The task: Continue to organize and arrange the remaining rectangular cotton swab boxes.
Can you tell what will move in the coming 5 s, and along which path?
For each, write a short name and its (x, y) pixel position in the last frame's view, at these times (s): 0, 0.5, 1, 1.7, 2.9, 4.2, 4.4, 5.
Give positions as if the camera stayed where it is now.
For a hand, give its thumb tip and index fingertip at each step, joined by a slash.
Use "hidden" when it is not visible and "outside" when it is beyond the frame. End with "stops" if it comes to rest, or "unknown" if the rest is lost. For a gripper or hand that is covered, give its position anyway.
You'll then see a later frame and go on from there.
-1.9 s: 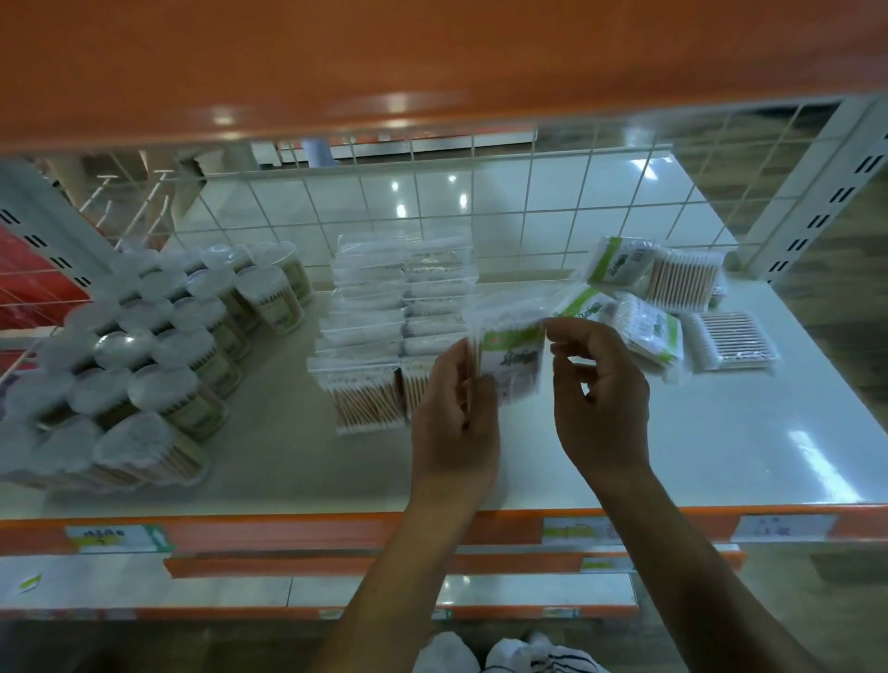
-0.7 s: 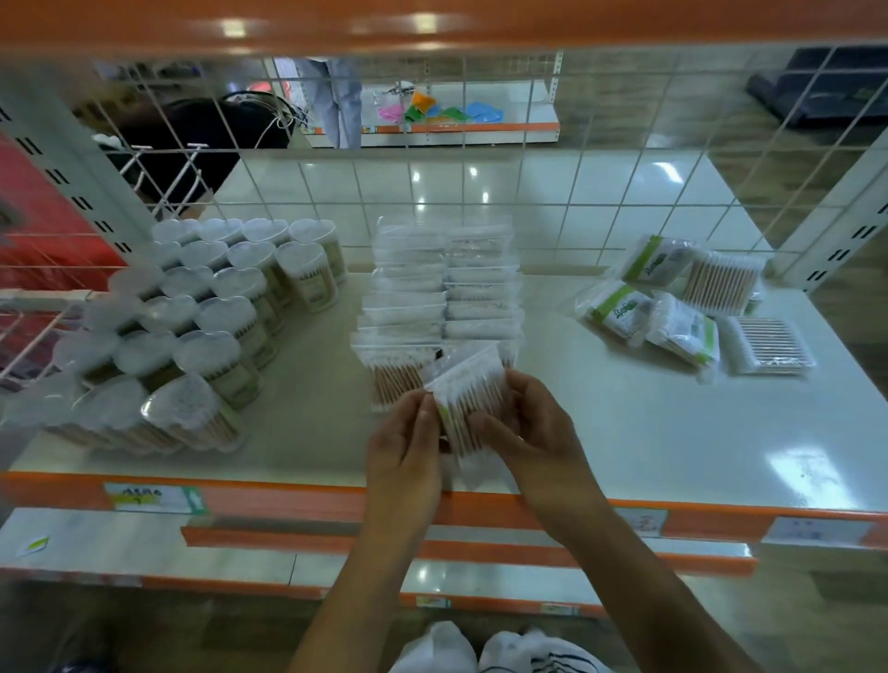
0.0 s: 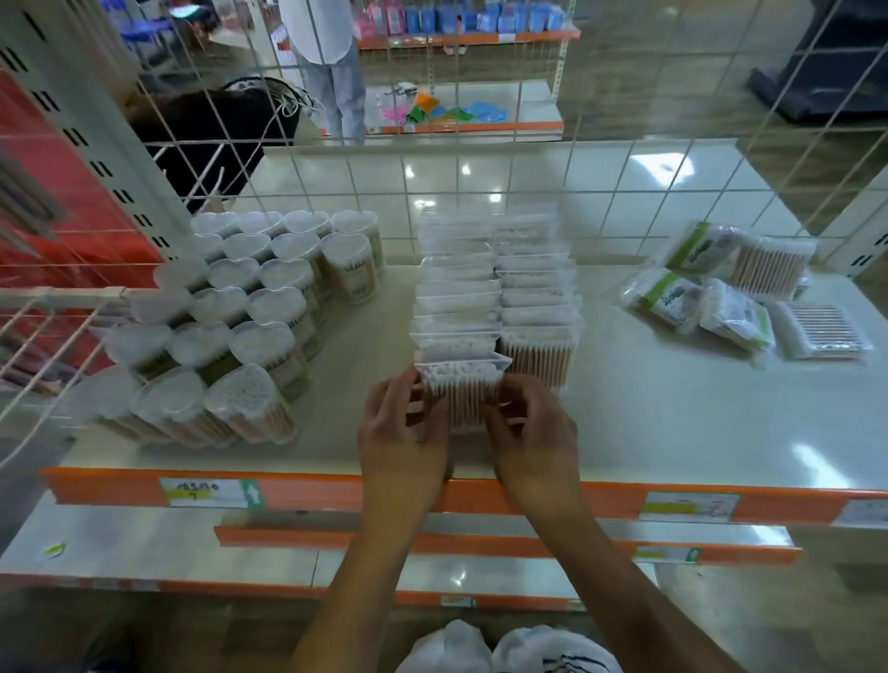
clear cotton swab pack with green label: (735, 316) (735, 316) (735, 316) (735, 316) (735, 309) (696, 343) (692, 349) (710, 373)
left hand: (440, 398)/(426, 360) (440, 409)/(416, 355) (440, 403)/(427, 364) (462, 406)/(427, 359) (677, 398)/(682, 341) (701, 353)/(652, 336) (696, 370)/(636, 328) (666, 366)/(675, 346)
right hand: (484, 404)/(489, 379) (485, 406)/(492, 378) (487, 404)/(493, 380) (509, 409)/(524, 384) (721, 355)/(760, 302) (731, 369)/(727, 360) (748, 369)/(730, 361) (696, 392)/(736, 304)

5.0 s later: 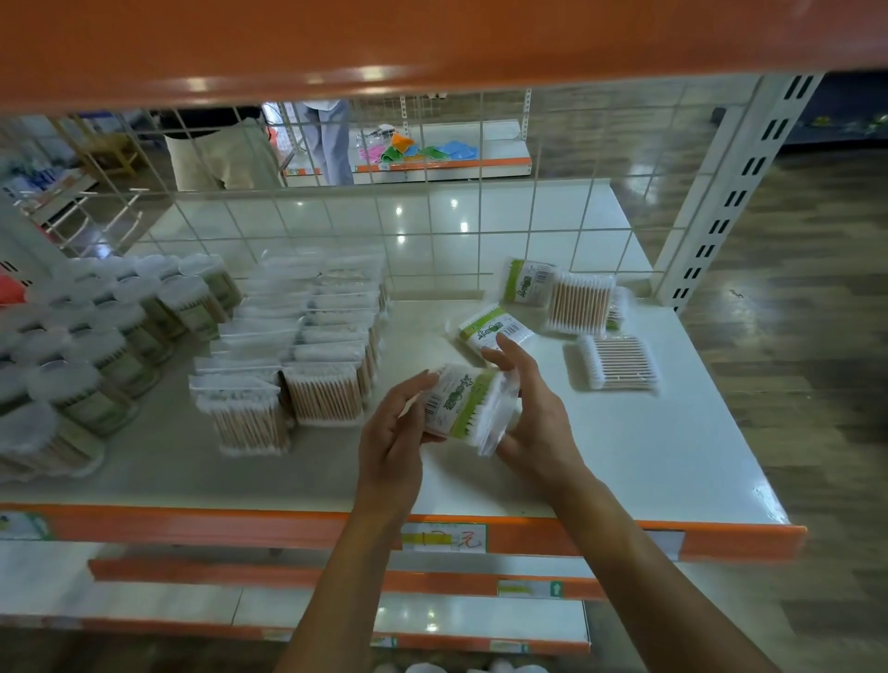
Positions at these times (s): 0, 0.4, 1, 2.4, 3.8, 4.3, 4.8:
clear cotton swab pack with green label: (469, 405) (466, 400) (407, 398) (317, 410) stops
clear cotton swab pack with green label: (493, 332) (493, 332) (493, 332) (493, 332) (493, 332) (482, 333) (469, 369)
left hand: (420, 399)/(436, 380) (420, 393)/(436, 377) (351, 404)/(369, 393) (299, 435)/(276, 415) (417, 408)/(427, 379) (417, 410)/(422, 375) (417, 410)/(418, 373)
right hand: (461, 424)/(495, 340) (467, 410)/(489, 344) (418, 414)/(429, 388) (336, 425)/(352, 403) (451, 373)/(462, 354) (460, 348)/(497, 331) (451, 393)/(485, 355)

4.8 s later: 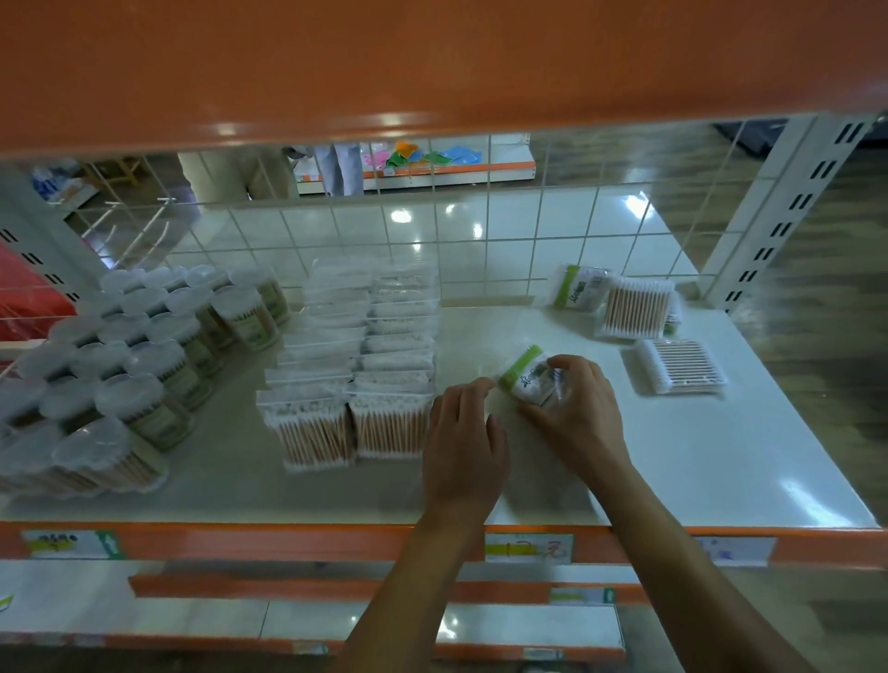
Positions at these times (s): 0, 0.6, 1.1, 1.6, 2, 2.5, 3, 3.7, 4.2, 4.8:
clear cotton swab pack with green label: (531, 376) (522, 377) (521, 373) (497, 381) (372, 409) (310, 452) stops
left hand: (490, 419)/(491, 382) (511, 406)/(490, 374) (528, 405)/(492, 361) (500, 419)/(446, 366) (374, 432)/(336, 400) (303, 472)/(282, 454) (294, 470)/(275, 433) (297, 470)/(267, 414) (297, 475)/(268, 416) (279, 450)/(233, 399)
right hand: (518, 401)/(549, 361) (508, 406)/(530, 365) (555, 380)/(517, 370) (538, 383)/(529, 371) (421, 417)/(423, 395) (348, 464)/(351, 446) (338, 468)/(348, 453) (327, 470)/(344, 447) (328, 469)/(344, 446) (337, 457)/(353, 449)

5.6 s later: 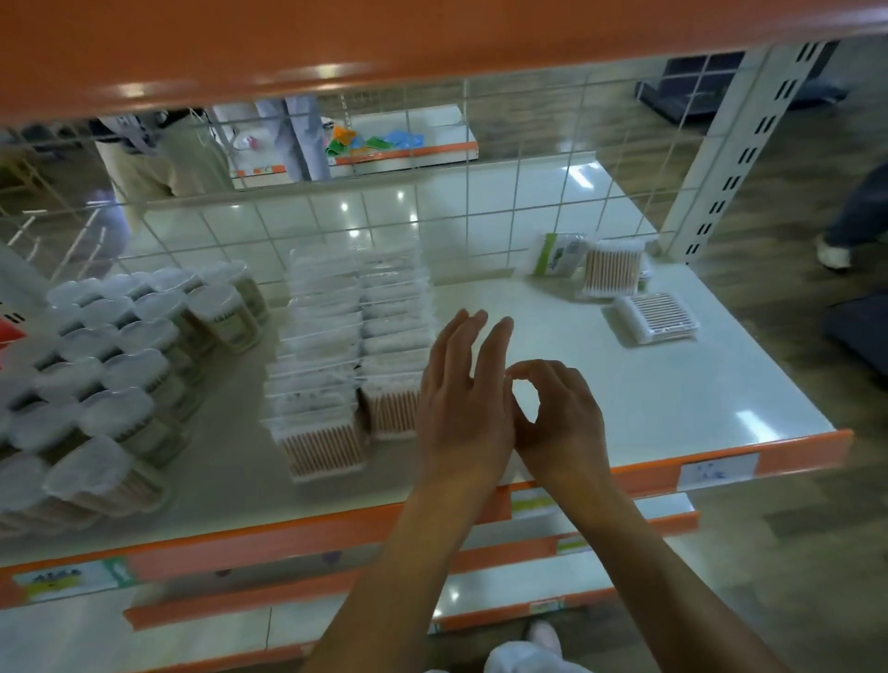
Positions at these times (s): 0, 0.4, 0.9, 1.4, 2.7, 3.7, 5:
clear cotton swab pack with green label: (612, 269) (612, 269) (602, 262) (619, 270) (522, 342) (460, 353) (413, 433)
left hand: (496, 383)/(500, 320) (542, 375)/(543, 319) (551, 383)/(549, 333) (544, 383)/(536, 334) (519, 355)/(497, 329) (425, 366)/(412, 323) (381, 445)/(362, 411)
right hand: (503, 395)/(507, 378) (563, 364)/(571, 340) (602, 257)/(610, 223) (615, 292)/(600, 265) (572, 356)/(560, 310) (445, 383)/(452, 317) (417, 437)/(430, 402)

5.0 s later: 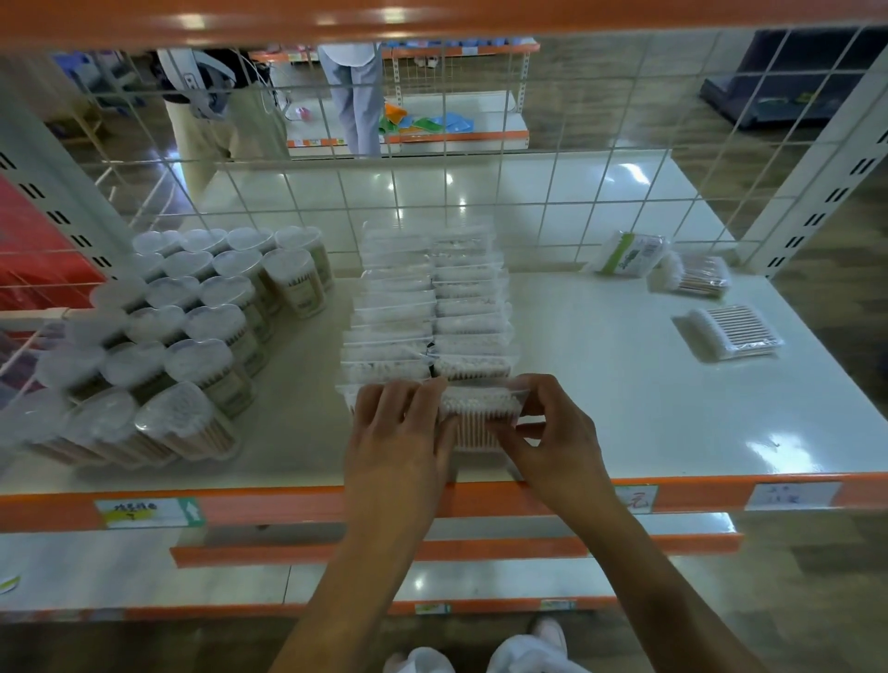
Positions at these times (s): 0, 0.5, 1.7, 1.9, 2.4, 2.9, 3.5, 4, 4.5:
clear cotton swab pack with green label: (631, 255) (631, 255) (631, 255) (631, 255) (628, 283) (618, 295) (634, 331) (654, 341) (608, 342)
left hand: (449, 424)/(434, 388) (446, 418)/(439, 383) (570, 400)/(575, 376) (617, 394)/(622, 371) (606, 392)/(616, 355) (592, 378)/(593, 351) (606, 361)/(591, 356) (639, 362)/(611, 327) (598, 355)/(561, 302)
right hand: (486, 420)/(505, 387) (485, 412)/(506, 387) (558, 374)/(568, 355) (585, 361)/(594, 338) (621, 310)/(630, 279) (604, 314)/(630, 285) (609, 353)/(639, 301) (661, 341)/(676, 302) (622, 352)/(637, 322)

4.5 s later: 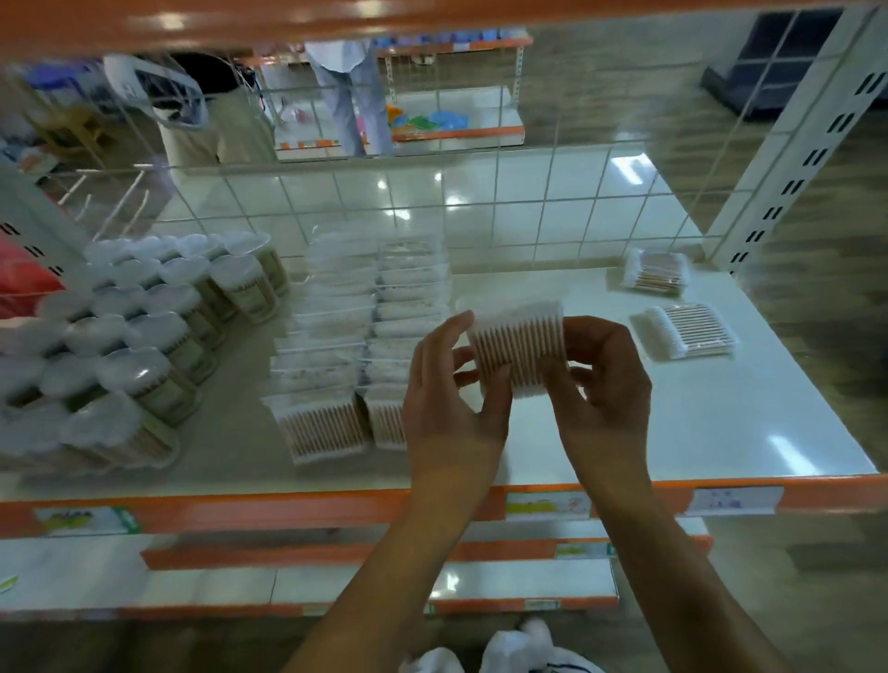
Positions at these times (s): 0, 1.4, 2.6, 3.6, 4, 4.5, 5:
clear cotton swab pack with green label: (518, 348) (298, 448) (309, 444) (317, 443) stops
clear cotton swab pack: (691, 330) (691, 330) (691, 330) (691, 330) (691, 330) (684, 329) (624, 342)
left hand: (507, 362)/(471, 308) (318, 464)/(269, 404) (300, 431)/(254, 377) (528, 396)/(537, 337) (564, 394)/(566, 341) (570, 406)/(561, 359) (575, 369)/(548, 345)
right hand: (546, 357)/(558, 326) (338, 458)/(342, 432) (352, 452)/(362, 437) (538, 394)/(543, 379) (600, 372)/(610, 348) (654, 348)/(703, 309) (618, 378)/(644, 315)

